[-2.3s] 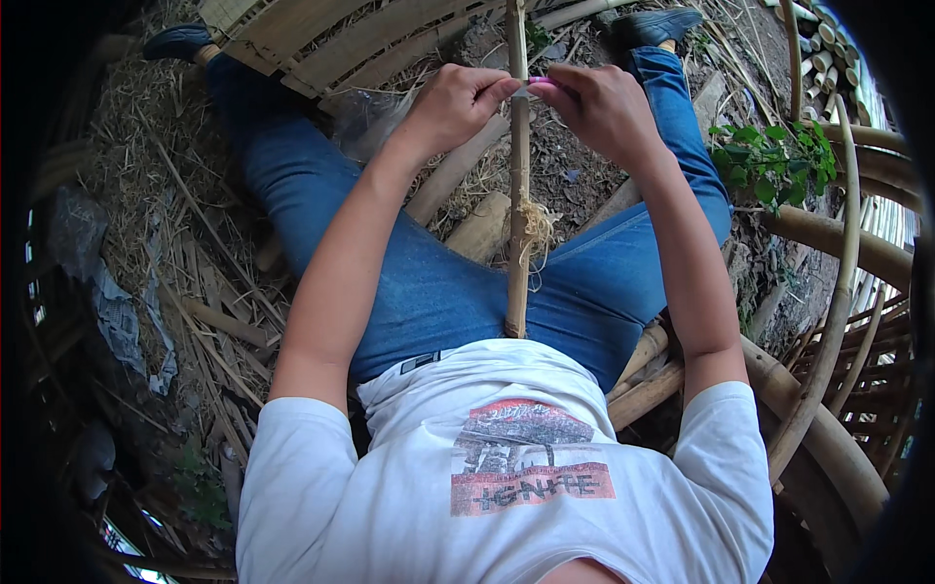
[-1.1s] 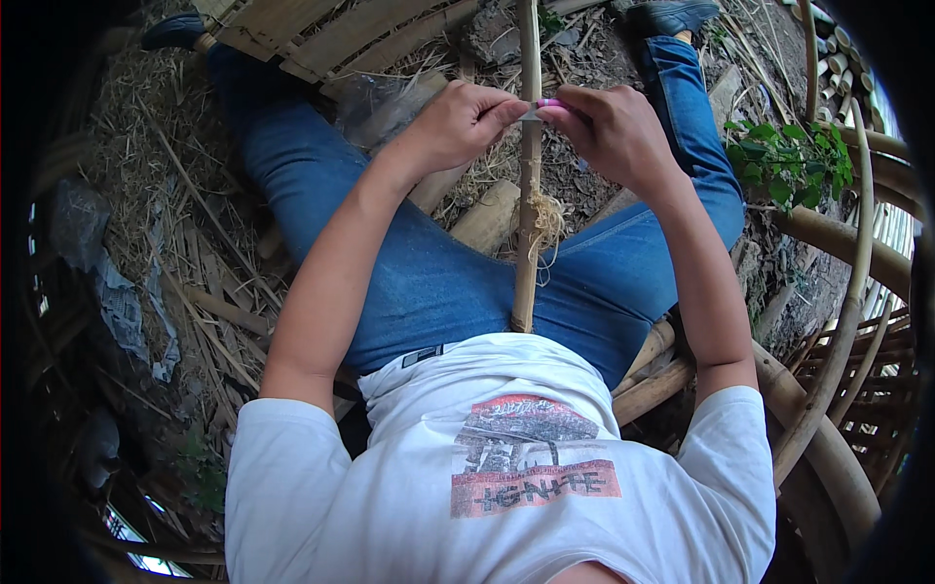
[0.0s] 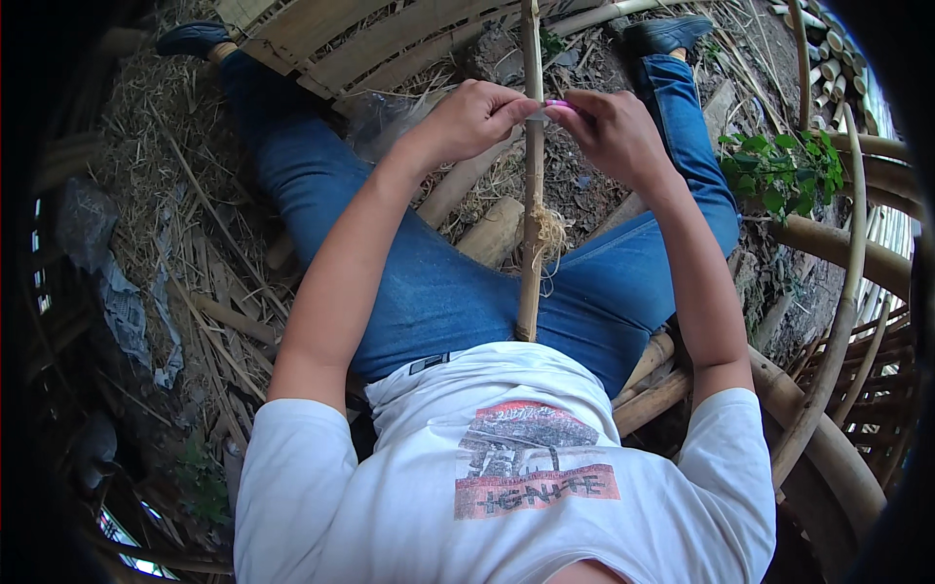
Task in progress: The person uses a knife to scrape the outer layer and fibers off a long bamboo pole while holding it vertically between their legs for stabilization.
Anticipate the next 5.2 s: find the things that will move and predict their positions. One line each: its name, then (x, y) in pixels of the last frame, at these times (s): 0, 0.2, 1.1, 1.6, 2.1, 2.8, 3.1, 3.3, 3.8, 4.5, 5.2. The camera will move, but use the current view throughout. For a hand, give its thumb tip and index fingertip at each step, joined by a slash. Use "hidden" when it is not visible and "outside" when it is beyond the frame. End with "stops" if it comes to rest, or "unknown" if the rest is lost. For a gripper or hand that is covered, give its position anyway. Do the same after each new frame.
small knife with pink handle: (546, 108) (550, 81) (548, 108) (546, 84) (542, 138) (549, 64) (547, 67) (541, 90) (540, 134) (532, 45) (533, 52)
left hand: (538, 102)/(524, 118) (541, 79)/(536, 94) (537, 102)/(524, 116) (533, 78)/(521, 95) (532, 133)/(520, 147) (537, 59)/(535, 65) (535, 68)/(532, 74) (532, 88)/(506, 110) (528, 132)/(514, 147) (525, 41)/(526, 45) (526, 49)/(531, 55)
right hand: (547, 109)/(559, 107) (550, 85)/(562, 79) (547, 107)/(563, 109) (548, 84)/(561, 82) (545, 136)/(563, 139) (554, 65)/(562, 57) (553, 69)/(558, 64) (548, 90)/(554, 83) (544, 136)/(556, 133) (532, 44)/(541, 42) (536, 51)/(547, 53)

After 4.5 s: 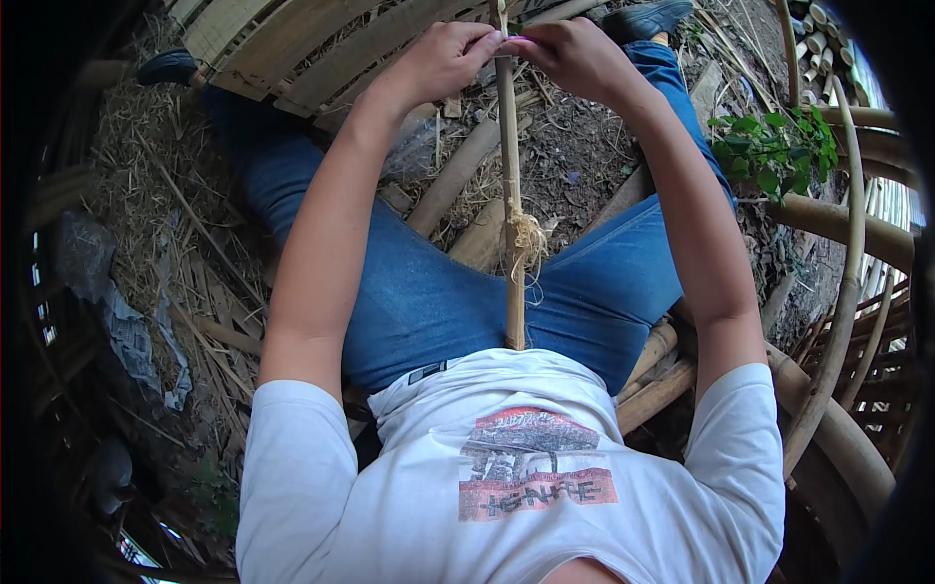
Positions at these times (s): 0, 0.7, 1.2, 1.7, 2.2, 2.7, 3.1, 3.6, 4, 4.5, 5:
small knife with pink handle: (510, 42) (512, 50) (519, 105) (527, 100) (516, 34) (510, 39) (507, 56) (518, 130) (515, 32) (509, 36) (508, 84)
left hand: (502, 39)/(504, 43) (504, 47)/(510, 53) (510, 101)/(504, 104) (520, 94)/(522, 99) (513, 28)/(507, 40) (518, 31)/(495, 54) (503, 54)/(500, 59) (514, 123)/(510, 125) (509, 30)/(509, 30) (496, 31)/(496, 32) (502, 76)/(500, 79)
right hand: (509, 42)/(519, 39) (513, 49)/(526, 50) (517, 108)/(531, 104) (525, 96)/(540, 102) (521, 25)/(527, 32) (518, 29)/(526, 40) (519, 53)/(525, 57) (520, 121)/(529, 130) (519, 25)/(522, 25) (517, 30)/(524, 36) (511, 75)/(511, 76)

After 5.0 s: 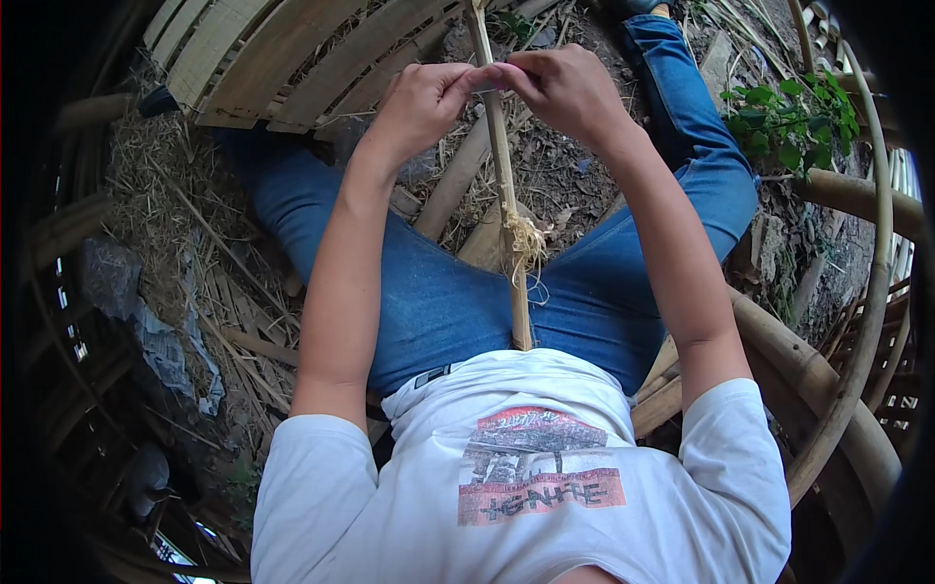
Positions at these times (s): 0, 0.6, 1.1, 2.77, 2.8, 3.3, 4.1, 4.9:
small knife with pink handle: (494, 77) (502, 111) (488, 24) (490, 32) (491, 35) (494, 63) (492, 55) (490, 26)
left hand: (485, 70)/(487, 73) (491, 101)/(487, 103) (481, 21)/(486, 23) (475, 18)/(481, 17) (475, 21)/(481, 20) (482, 53)/(487, 52) (477, 53)/(471, 63) (479, 25)/(477, 24)
right hand: (494, 68)/(498, 69) (502, 100)/(518, 105) (497, 17)/(499, 16) (489, 18)/(496, 15) (490, 19)/(496, 19) (495, 52)/(502, 50) (493, 46)/(508, 51) (489, 16)/(497, 16)

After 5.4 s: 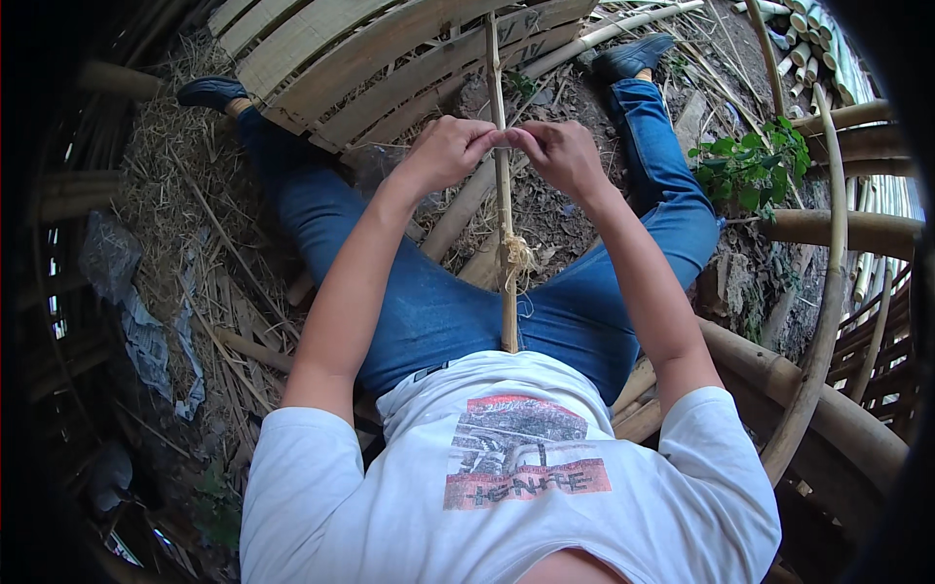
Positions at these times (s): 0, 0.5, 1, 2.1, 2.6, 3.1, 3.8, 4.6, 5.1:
small knife with pink handle: (507, 137) (509, 106) (506, 81) (508, 141) (506, 78) (506, 90) (511, 180) (505, 81) (510, 98)
left hand: (501, 133)/(501, 135) (497, 102)/(498, 101) (497, 77)/(491, 79) (497, 135)/(494, 139) (499, 71)/(493, 78) (496, 88)/(495, 87) (501, 174)/(497, 178) (499, 75)/(494, 77) (501, 92)/(499, 93)
right hand: (512, 129)/(516, 132) (504, 101)/(518, 101) (505, 75)/(515, 72) (513, 133)/(520, 144) (509, 72)/(512, 69) (510, 90)/(513, 85) (515, 180)/(523, 181) (510, 83)/(514, 79) (513, 98)/(516, 99)

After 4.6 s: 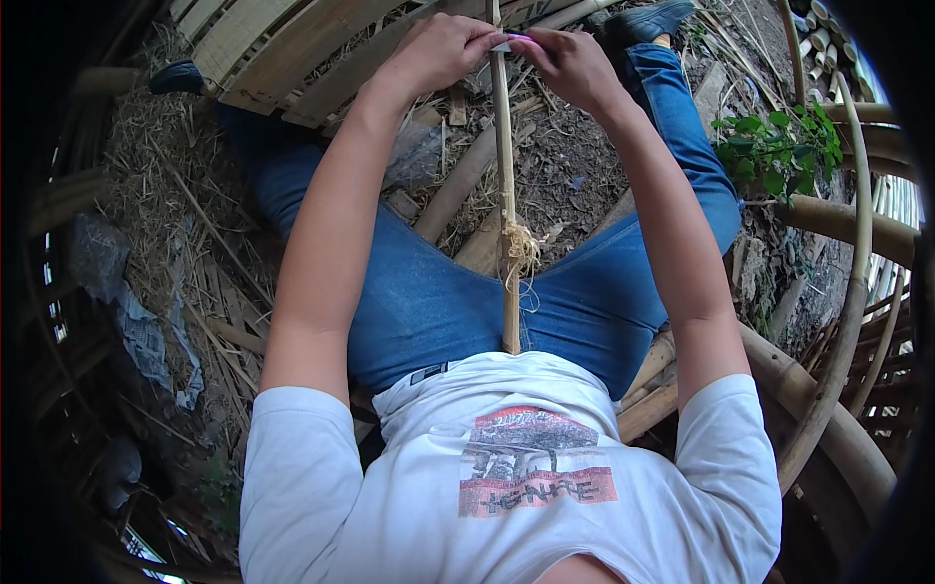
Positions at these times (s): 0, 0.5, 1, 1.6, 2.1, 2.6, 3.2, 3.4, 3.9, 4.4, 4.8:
small knife with pink handle: (508, 41) (515, 59) (520, 138) (515, 30) (511, 35) (519, 50) (521, 149) (521, 137) (514, 29) (518, 48) (521, 79)
left hand: (502, 34)/(496, 36) (505, 53)/(502, 54) (509, 133)/(504, 138) (497, 32)/(496, 40) (503, 34)/(502, 44) (512, 48)/(510, 53) (511, 145)/(510, 147) (509, 131)/(496, 139) (511, 26)/(505, 42) (512, 45)/(505, 56) (511, 78)/(509, 83)
right hand: (515, 43)/(519, 38) (519, 60)/(522, 60) (522, 139)/(534, 146) (516, 33)/(529, 33) (518, 33)/(525, 32) (519, 50)/(534, 47) (522, 150)/(545, 153) (520, 135)/(542, 138) (518, 26)/(531, 28) (521, 45)/(535, 52) (520, 82)/(533, 77)

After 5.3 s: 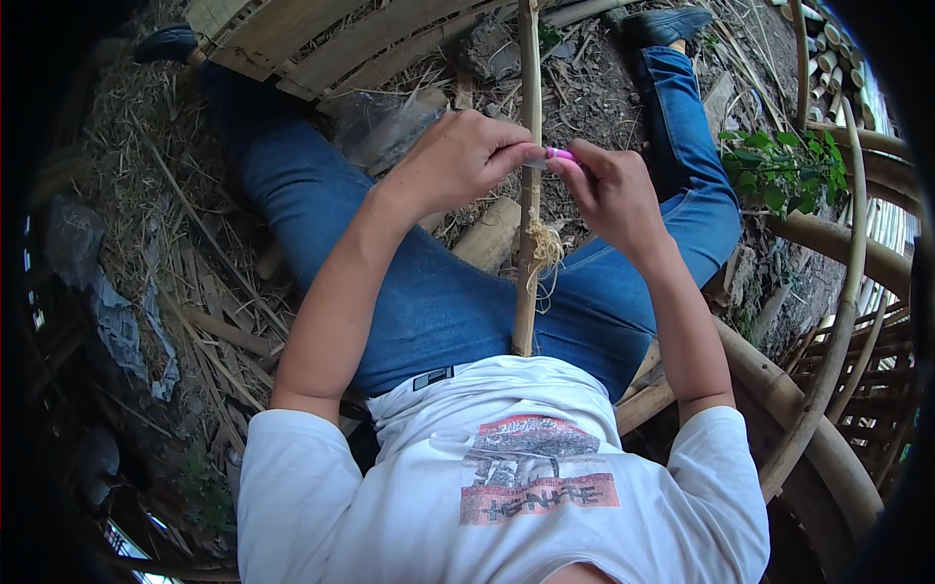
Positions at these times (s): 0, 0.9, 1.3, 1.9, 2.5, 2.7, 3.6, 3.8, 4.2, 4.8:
small knife with pink handle: (548, 156) (543, 28) (543, 31) (535, 114) (543, 31) (539, 16) (536, 47) (537, 85) (535, 160) (524, 26)
left hand: (534, 145)/(525, 143) (545, 19)/(527, 31) (538, 26)/(515, 42) (523, 109)/(515, 110) (541, 25)/(518, 39) (544, 9)/(521, 25) (533, 47)/(524, 53) (526, 81)/(519, 80) (524, 153)/(508, 155) (513, 19)/(506, 19)
right hand: (548, 161)/(566, 163) (553, 27)/(567, 33) (552, 30)/(563, 37) (538, 115)/(546, 114) (553, 32)/(561, 33) (547, 13)/(553, 14) (547, 52)/(552, 55) (541, 87)/(548, 85) (538, 163)/(555, 167) (526, 25)/(539, 22)

